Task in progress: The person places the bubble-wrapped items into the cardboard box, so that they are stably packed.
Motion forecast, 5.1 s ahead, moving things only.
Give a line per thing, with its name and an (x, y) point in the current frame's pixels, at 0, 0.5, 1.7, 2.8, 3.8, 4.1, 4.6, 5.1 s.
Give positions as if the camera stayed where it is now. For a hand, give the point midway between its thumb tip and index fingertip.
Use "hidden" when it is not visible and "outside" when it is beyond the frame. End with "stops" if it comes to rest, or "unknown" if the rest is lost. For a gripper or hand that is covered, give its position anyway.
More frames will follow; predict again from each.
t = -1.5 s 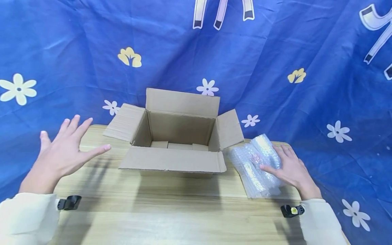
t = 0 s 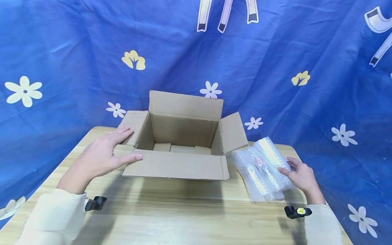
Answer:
bubble-wrapped item with blue contents: (274, 160) (274, 161) (275, 163) (287, 146) (255, 117) (240, 112) (212, 110) (189, 119)
right hand: (274, 164) (272, 165) (272, 164) (290, 149) (259, 116) (243, 110) (214, 107) (189, 115)

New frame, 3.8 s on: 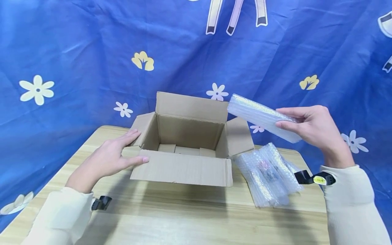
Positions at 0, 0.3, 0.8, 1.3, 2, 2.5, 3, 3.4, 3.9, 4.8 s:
bubble-wrapped item with blue contents: (263, 118) (249, 113) (221, 111) (198, 119) (188, 130) (185, 135) (183, 142) (185, 147) stops
right hand: (267, 118) (250, 112) (221, 108) (196, 115) (182, 125) (177, 130) (172, 137) (175, 135) (183, 127) (214, 122)

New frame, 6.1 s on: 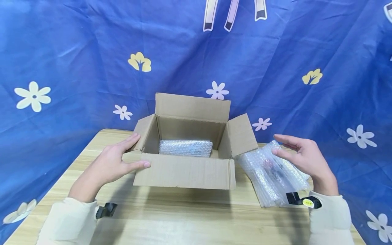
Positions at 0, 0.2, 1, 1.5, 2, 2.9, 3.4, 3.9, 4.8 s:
bubble-wrapped item with pink contents: (272, 171) (272, 171) (272, 171) (272, 171) (274, 169) (287, 149) (288, 134) (270, 118) (224, 108)
right hand: (264, 144) (266, 151) (266, 167) (263, 171) (266, 170) (281, 152) (284, 137) (267, 120) (218, 108)

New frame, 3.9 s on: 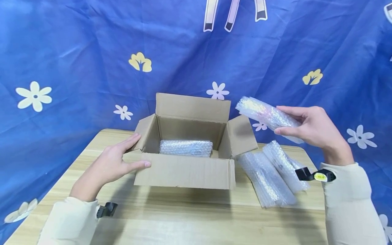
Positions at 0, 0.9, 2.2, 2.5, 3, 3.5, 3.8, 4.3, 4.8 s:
bubble-wrapped item with pink contents: (269, 118) (223, 109) (184, 136) (186, 142) (184, 150) hidden hidden hidden hidden
right hand: (267, 121) (218, 109) (175, 135) (175, 143) (174, 150) (175, 139) (178, 132) (198, 119) (223, 116)

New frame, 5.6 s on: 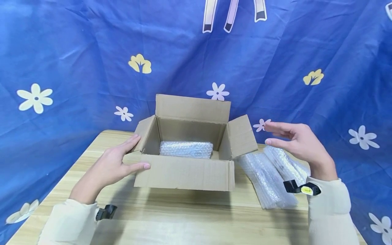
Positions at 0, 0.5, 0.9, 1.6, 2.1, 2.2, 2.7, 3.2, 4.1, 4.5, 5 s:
wide bubble-wrapped item with gray contents: (265, 181) (265, 181) (265, 181) (265, 181) (258, 176) (258, 176) (259, 175) (267, 172) (291, 135) (282, 122) (251, 110)
right hand: (257, 133) (268, 149) (265, 164) (253, 178) (248, 176) (247, 175) (247, 174) (255, 168) (287, 133) (276, 119) (246, 107)

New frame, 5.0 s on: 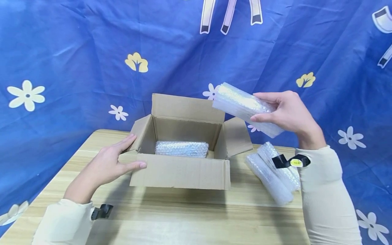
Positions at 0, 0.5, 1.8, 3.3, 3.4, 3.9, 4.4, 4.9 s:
wide bubble-wrapped item with gray contents: (248, 110) (214, 110) (182, 135) (179, 152) stops
right hand: (242, 108) (207, 108) (171, 133) (168, 139) (168, 137) (180, 132) (207, 125) (238, 130)

